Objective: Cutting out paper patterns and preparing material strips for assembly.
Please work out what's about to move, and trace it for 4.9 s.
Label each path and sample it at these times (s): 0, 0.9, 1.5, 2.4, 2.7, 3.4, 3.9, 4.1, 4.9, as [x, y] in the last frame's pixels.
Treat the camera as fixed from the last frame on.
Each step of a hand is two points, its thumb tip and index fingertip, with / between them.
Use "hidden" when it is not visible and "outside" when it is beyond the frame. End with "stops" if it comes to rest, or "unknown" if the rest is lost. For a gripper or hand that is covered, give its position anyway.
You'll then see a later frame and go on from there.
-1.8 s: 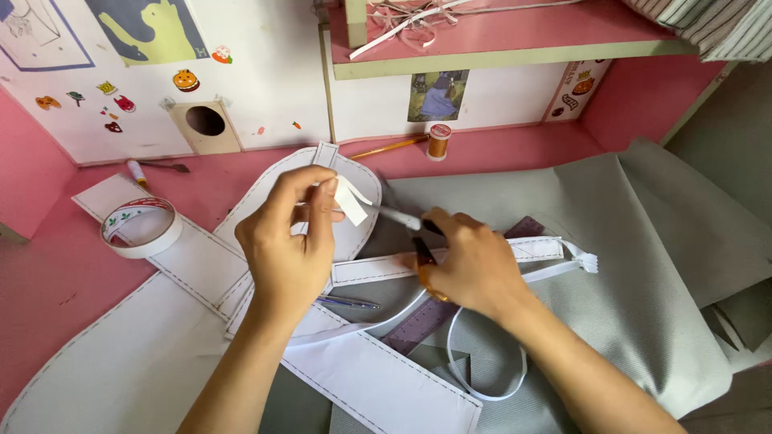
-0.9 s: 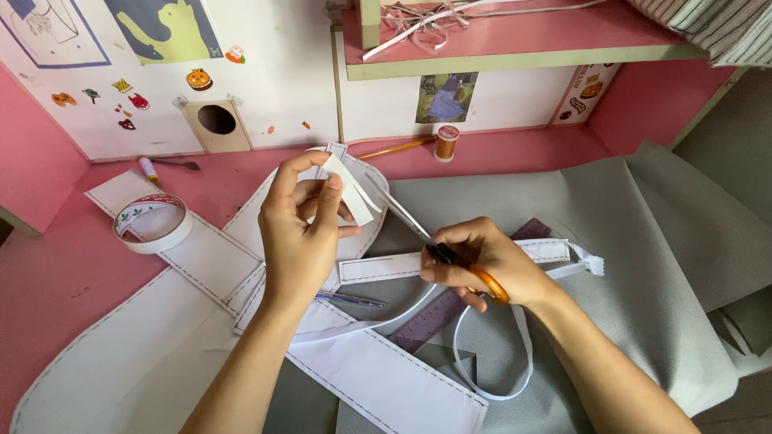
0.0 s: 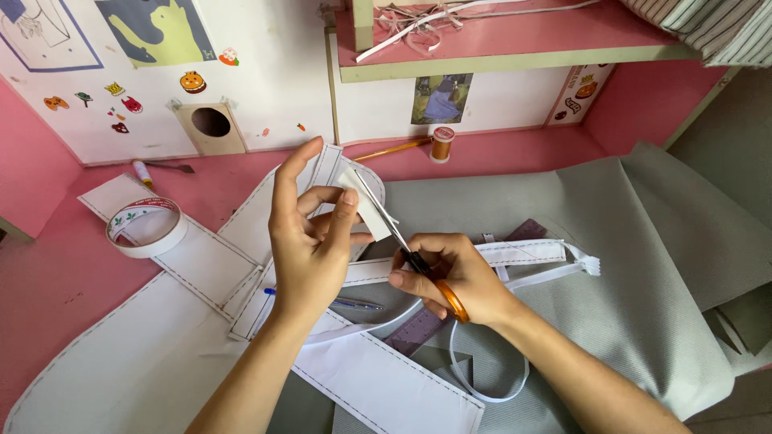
orange-handled scissors: [411, 256] [412, 250] [413, 252] [461, 195] [458, 196] [465, 188] [475, 201] stops
wide piece of white tape: [365, 207] [383, 219] [380, 221] [333, 90] [332, 72] stops
thin sliver of white tape: hidden [396, 219] [390, 197] [339, 140] [342, 121] [342, 147] [349, 208] [352, 211] hidden
left hand: [344, 195]/[311, 145] [366, 207]/[335, 154] [358, 205]/[323, 156] [328, 87]/[277, 8] [336, 75]/outside [343, 111]/[253, 39] [347, 230]/[304, 156] [349, 229]/[322, 162] [370, 279]/[380, 235]
right hand: [392, 280]/[392, 274] [393, 268]/[400, 263] [390, 273]/[401, 260] [435, 219]/[463, 211] [432, 221]/[459, 210] [447, 205]/[469, 195] [484, 228]/[481, 202] [497, 206]/[490, 178] [388, 291]/[384, 278]

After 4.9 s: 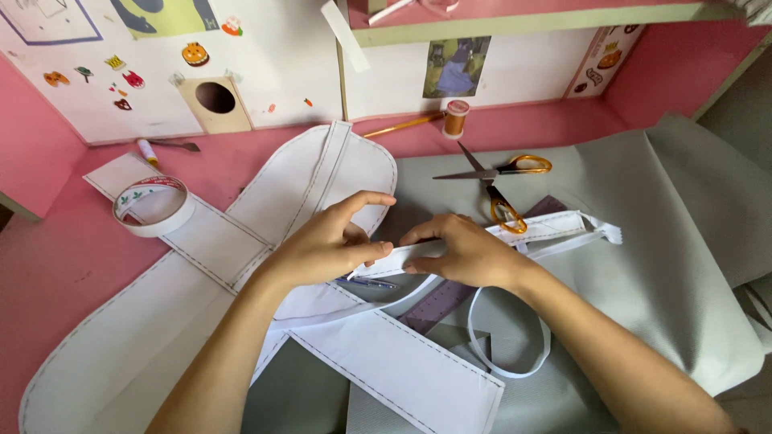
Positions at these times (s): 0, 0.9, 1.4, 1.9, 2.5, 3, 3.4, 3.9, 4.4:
left hand: [386, 253]/[394, 208] [395, 269]/[421, 205] [395, 273]/[418, 206] [391, 273]/[417, 206] [387, 274]/[416, 203] [384, 251]/[388, 191] [384, 243]/[385, 197] [377, 239]/[377, 166] [376, 238]/[381, 179]
right hand: [403, 267]/[398, 253] [407, 263]/[394, 265] [407, 263]/[394, 267] [408, 262]/[392, 265] [406, 250]/[393, 266] [413, 242]/[407, 250] [422, 234]/[407, 237] stops

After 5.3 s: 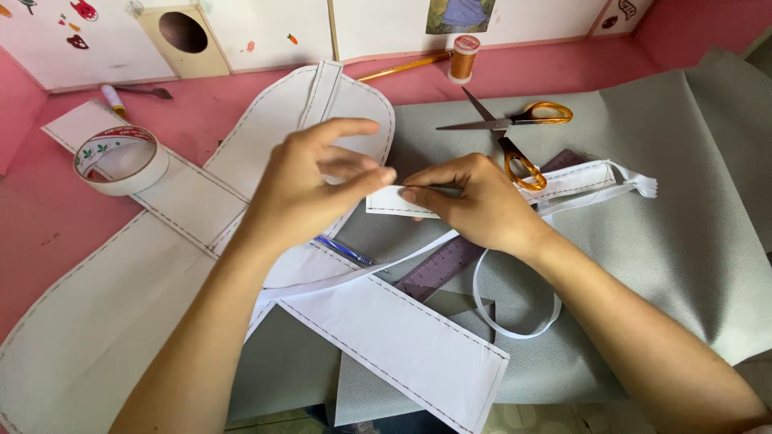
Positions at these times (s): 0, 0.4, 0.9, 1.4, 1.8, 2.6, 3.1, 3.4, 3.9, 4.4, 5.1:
orange-handled scissors: [499, 125] [499, 125] [499, 125] [499, 125] [499, 125] [499, 125] [512, 133] [507, 98] [474, 156] [450, 171] [451, 166]
narrow paper pattern strip with grey backing: [489, 193] [489, 192] [491, 189] [497, 186] [509, 192] [492, 190] [475, 197] [474, 210] [460, 202] [457, 202] [452, 201]
left hand: [389, 178]/[381, 135] [357, 175]/[383, 135] [371, 174]/[376, 128] [372, 169]/[373, 117] [405, 153]/[406, 150] [410, 169]/[403, 171] [388, 186]/[370, 182] [407, 183]/[391, 187] [397, 151]/[400, 150] [400, 155]/[397, 145] [394, 151]/[391, 143]
right hand: [402, 194]/[395, 199] [405, 191]/[394, 199] [416, 186]/[401, 183] [419, 176]/[406, 171] [414, 174]/[407, 174] [458, 132]/[461, 109] [536, 165]/[540, 120] [528, 125]/[535, 81] [516, 178]/[476, 144] [489, 192]/[447, 162] [488, 188]/[449, 152]

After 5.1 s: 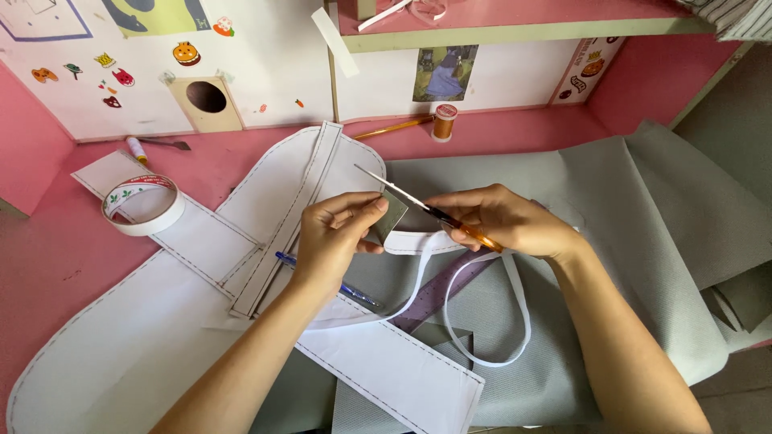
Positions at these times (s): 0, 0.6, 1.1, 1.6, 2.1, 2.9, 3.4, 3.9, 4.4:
orange-handled scissors: [434, 213] [428, 218] [416, 205] [417, 197] [412, 201] [496, 164] [515, 164] [523, 165] [524, 159]
narrow paper pattern strip with grey backing: [437, 242] [432, 243] [428, 229] [436, 230] stops
left hand: [386, 204]/[383, 196] [386, 205]/[383, 197] [369, 205]/[361, 190] [349, 195]/[346, 169] [368, 203]/[337, 165] [330, 192]/[323, 162] [365, 207]/[362, 163] [392, 172]/[405, 134] outside
right hand: [462, 235]/[430, 205] [443, 244]/[418, 210] [439, 226]/[418, 190] [439, 217]/[424, 182] [434, 218]/[418, 185] [507, 185]/[503, 152] [525, 187]/[523, 162] [533, 182]/[540, 152] [511, 173]/[523, 154]

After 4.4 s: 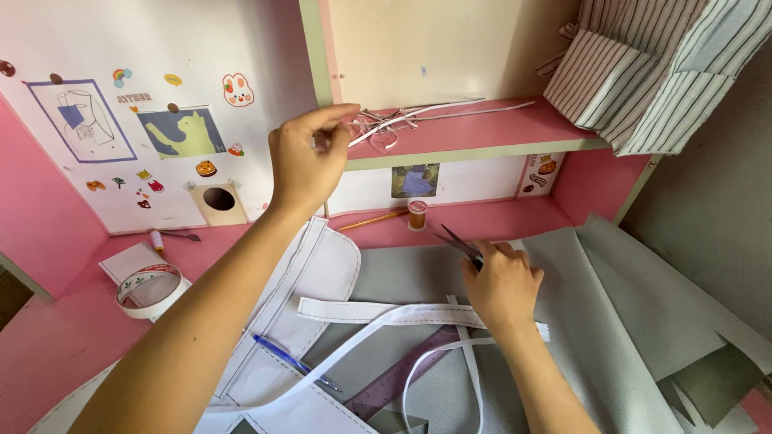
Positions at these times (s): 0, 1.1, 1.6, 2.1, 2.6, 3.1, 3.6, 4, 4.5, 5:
left hand: [343, 130]/[359, 110] [362, 144]/[363, 154] [356, 145]/[353, 150] [357, 144]/[358, 153] [364, 145]/[374, 159] [350, 161]/[359, 163] [356, 160]/[375, 155] [340, 288]/[351, 280] [341, 290]/[344, 270] [343, 286]/[348, 281]
right hand: [464, 263]/[475, 247] [460, 271]/[468, 254] [460, 271]/[465, 255] [458, 273]/[463, 259] [456, 279]/[459, 263] [455, 279]/[458, 264] [430, 286]/[424, 271] [411, 319]/[407, 298] [392, 321]/[388, 298] [399, 310]/[397, 296]

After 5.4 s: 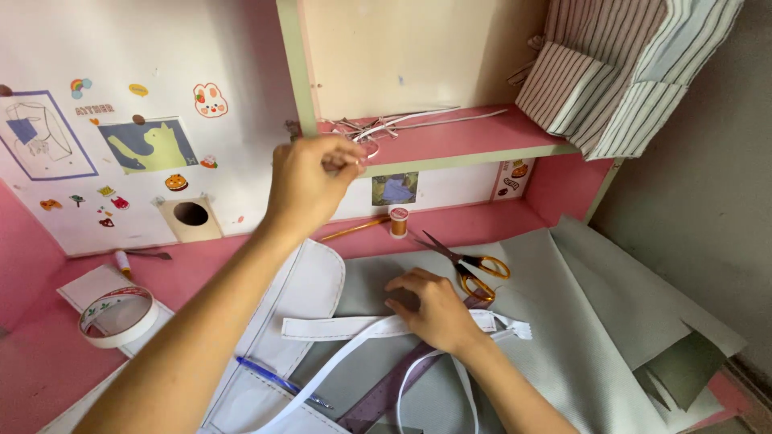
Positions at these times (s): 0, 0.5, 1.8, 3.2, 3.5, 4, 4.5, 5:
narrow paper pattern strip with grey backing: [388, 325] [388, 325] [403, 323] [396, 327] [394, 326] [406, 328] [412, 323] [414, 323]
long white zipper: [476, 338] [476, 338] [486, 337] [465, 342] [464, 342] [479, 352] [485, 350] [517, 338]
left hand: [357, 166]/[367, 154] [351, 113]/[361, 114] [375, 319]/[372, 326] [367, 324]/[379, 314] [366, 318]/[371, 314] [285, 285]/[275, 288] [342, 318]/[344, 316] [358, 321]/[356, 312]
right hand: [390, 303]/[383, 291] [391, 307]/[388, 300] [401, 331]/[397, 318] [382, 326]/[375, 322] [383, 325]/[377, 322] [399, 335]/[380, 321] [411, 334]/[382, 322] [386, 328]/[373, 324]

